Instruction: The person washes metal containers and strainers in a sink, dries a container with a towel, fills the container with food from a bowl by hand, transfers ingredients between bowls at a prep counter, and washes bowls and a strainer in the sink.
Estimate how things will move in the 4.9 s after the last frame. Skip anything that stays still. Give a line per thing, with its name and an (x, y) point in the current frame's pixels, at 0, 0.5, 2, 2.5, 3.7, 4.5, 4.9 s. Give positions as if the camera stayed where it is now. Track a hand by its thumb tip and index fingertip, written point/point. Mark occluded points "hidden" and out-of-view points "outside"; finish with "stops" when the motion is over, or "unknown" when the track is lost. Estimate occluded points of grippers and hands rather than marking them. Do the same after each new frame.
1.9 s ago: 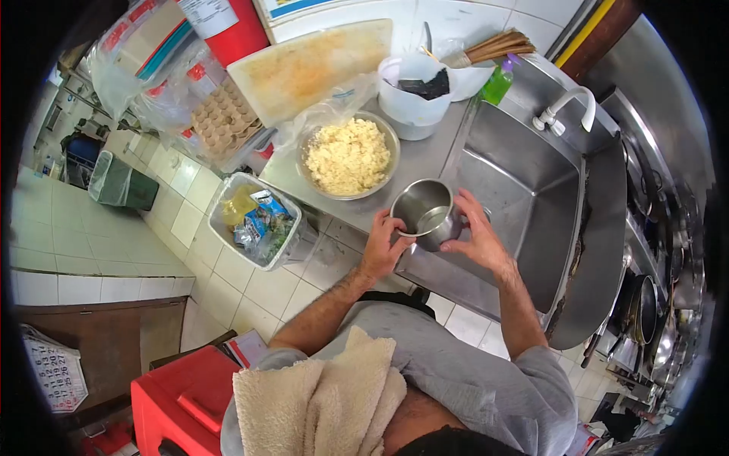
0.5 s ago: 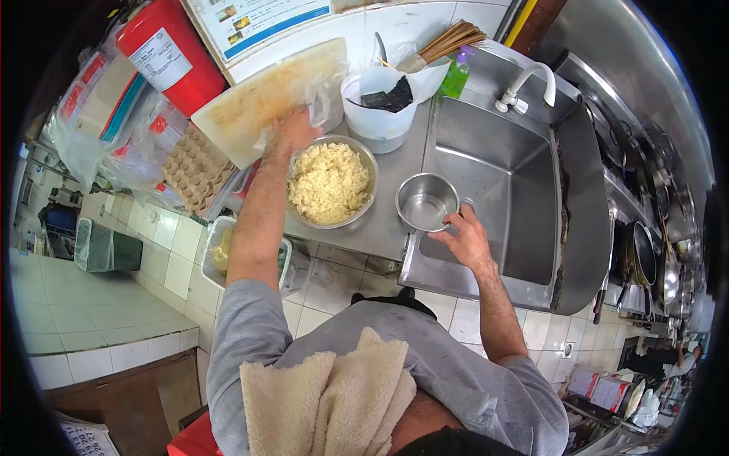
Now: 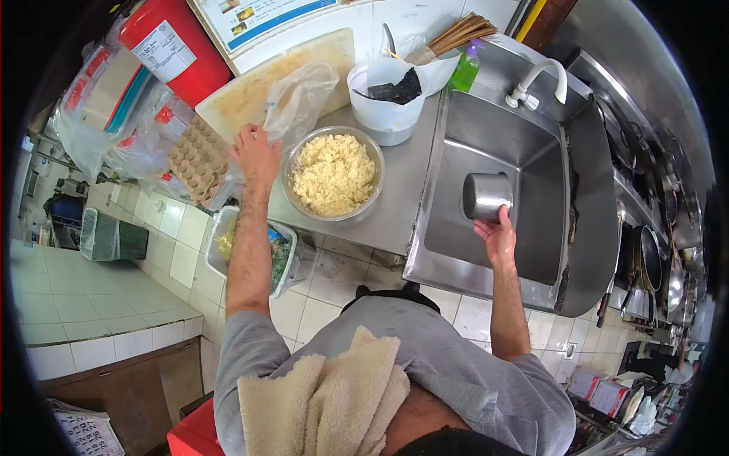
cylindrical steel container: (486, 196) (457, 188) (279, 384) outside outside outside outside
clear plastic bag: (296, 103) (302, 109) (289, 119) stops
left hand: (279, 144)/(267, 123) (269, 145)/(264, 130) (284, 414)/(282, 413) outside outside outside outside
right hand: (505, 206)/(489, 210) (459, 222)/(473, 211) (311, 385)/(297, 380) outside outside outside outside

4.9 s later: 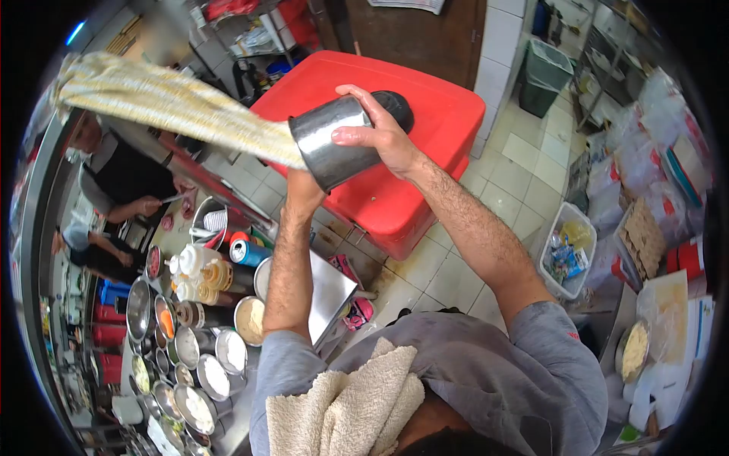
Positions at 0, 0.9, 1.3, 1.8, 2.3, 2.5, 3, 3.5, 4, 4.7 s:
cylindrical steel container: (336, 140) (606, 348) (602, 408) (602, 407) (604, 403) (615, 391) (641, 384) stops
large steel bowl of minced garlic: (633, 350) (633, 350) (633, 350) (633, 350) (631, 342) (642, 333) (644, 338) (636, 337) stops
left hand: (341, 156)/(331, 130) (590, 367)/(618, 331) (593, 408)/(620, 396) (635, 342)/(635, 322) (627, 330)/(632, 323) (635, 322)/(641, 312) (637, 327)/(645, 315) (630, 326)/(637, 314) stops
right hand: (340, 135)/(339, 93) (625, 359)/(621, 342) (611, 426)/(611, 415) (612, 419)/(608, 418) (614, 413)/(609, 413) (623, 402)/(619, 404) (645, 330)/(662, 322) (630, 332)/(639, 324) (649, 368)/(654, 366) (623, 348)/(638, 338)

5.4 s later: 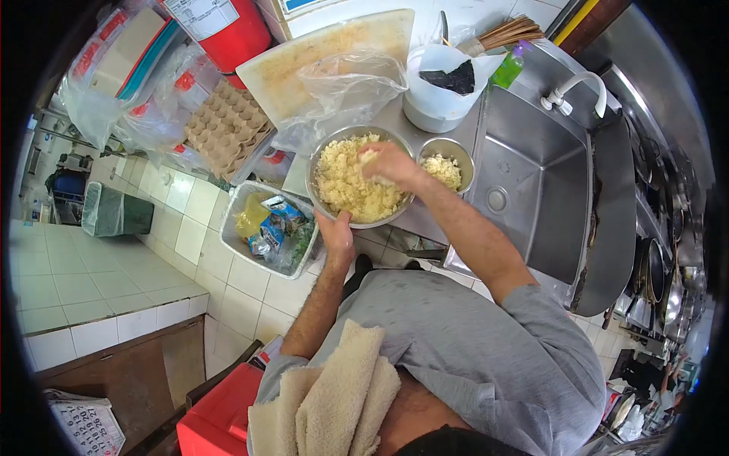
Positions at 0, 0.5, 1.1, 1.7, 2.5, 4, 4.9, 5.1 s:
left hand: (348, 213)/(326, 193) (348, 212)/(327, 191) (349, 212)/(329, 192) (345, 205)/(326, 191) (326, 197)/(324, 190) (321, 202)/(311, 195) (374, 199)/(357, 172) (423, 216)/(419, 189)
right hand: (365, 176)/(358, 161) (441, 166)/(436, 151) (442, 164)/(434, 152) (424, 149)/(421, 140) (348, 198)/(338, 183) (447, 162)/(442, 161) (465, 171)/(466, 157) (464, 188)/(471, 186)

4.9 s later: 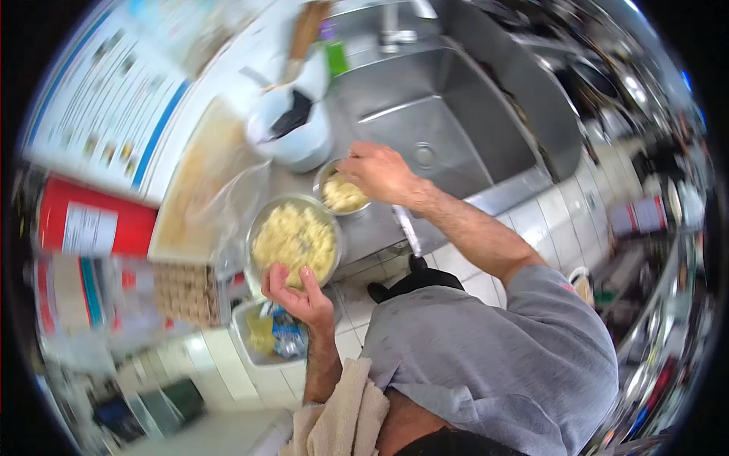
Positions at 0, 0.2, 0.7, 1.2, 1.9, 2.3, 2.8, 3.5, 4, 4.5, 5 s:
cylindrical steel container: (343, 189) (350, 188) (523, 205) (625, 303) (629, 372) (633, 360) (649, 332) (663, 320) (671, 320) stops
small white spoon: hidden hidden hidden hidden (654, 334) (654, 334) (656, 333) (667, 327) stops
left hand: (303, 271)/(274, 265) (350, 248)/(328, 233) (465, 234)/(456, 217) (612, 265)/(614, 258) (643, 309)/(639, 308) (653, 316)/(648, 318) (657, 316)/(654, 318) (666, 312)/(665, 311) stops
right hand: (352, 183)/(345, 171) (372, 189)/(378, 179) (541, 215)/(537, 206) (623, 318)/(623, 316) (621, 385)/(617, 388) (625, 373)/(622, 378) (640, 344)/(638, 348) (658, 328)/(656, 333) (659, 331)/(663, 330) (660, 331)/(664, 327) (660, 337)/(664, 334)

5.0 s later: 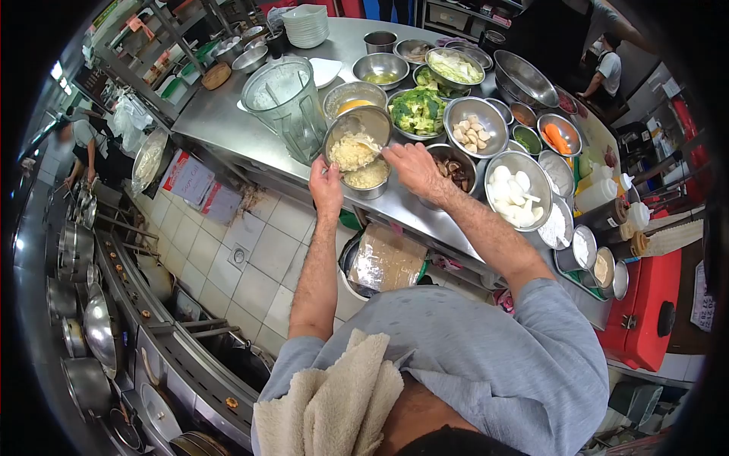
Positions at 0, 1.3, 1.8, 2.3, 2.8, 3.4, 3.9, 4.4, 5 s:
small shallow steel bowl: (357, 138) (357, 139) (354, 134) (356, 134) (356, 130) (350, 127) (360, 128) (354, 129) (343, 121)
small white spoon: (368, 147) (379, 141) (370, 140) (366, 136) (368, 148) (377, 148) (373, 136) (386, 134) (384, 155)
right hand: (401, 162)/(388, 150) (407, 159)/(392, 148) (406, 145)/(392, 135) (398, 141)/(385, 130) (397, 161)/(384, 152) (405, 154)/(398, 146) (406, 148)/(394, 139) (413, 153)/(402, 145) (413, 163)/(402, 154)

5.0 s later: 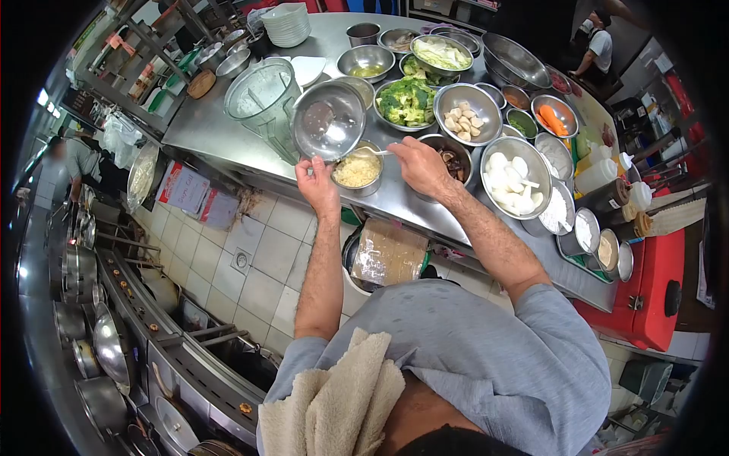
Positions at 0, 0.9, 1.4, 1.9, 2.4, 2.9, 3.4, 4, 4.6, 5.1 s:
cylindrical steel container: (358, 170) (359, 169) (486, 70) (513, 70) (516, 65) (511, 67) (505, 69) (494, 74) (491, 78) (484, 83)
small shallow steel bowl: (329, 120) (245, 151) (221, 188) (350, 170) stops
small white spoon: (374, 152) (373, 166) (511, 79) (520, 79) (522, 77) (514, 75) (509, 79) (498, 83) (496, 84) hidden
small empty steel cup: (490, 97) (490, 97) (490, 97) (490, 97) (490, 97) (494, 97) (493, 106) stops
left hand: (316, 157)/(316, 164) (247, 207)/(251, 206) (228, 235)/(233, 235) (341, 197)/(343, 202) (453, 132)/(440, 117) (509, 117)/(506, 107) (511, 127)/(507, 122) (516, 130)/(512, 121) (480, 165)/(477, 150) (344, 192)/(339, 201)
right hand: (405, 158)/(393, 149) (376, 152)/(378, 147) (510, 70)/(514, 69) (527, 72)/(529, 74) (527, 70)/(532, 72) (521, 71)/(524, 73) (516, 74)/(519, 76) (506, 79)/(508, 79) (505, 80)/(506, 82) (499, 77)/(503, 80)

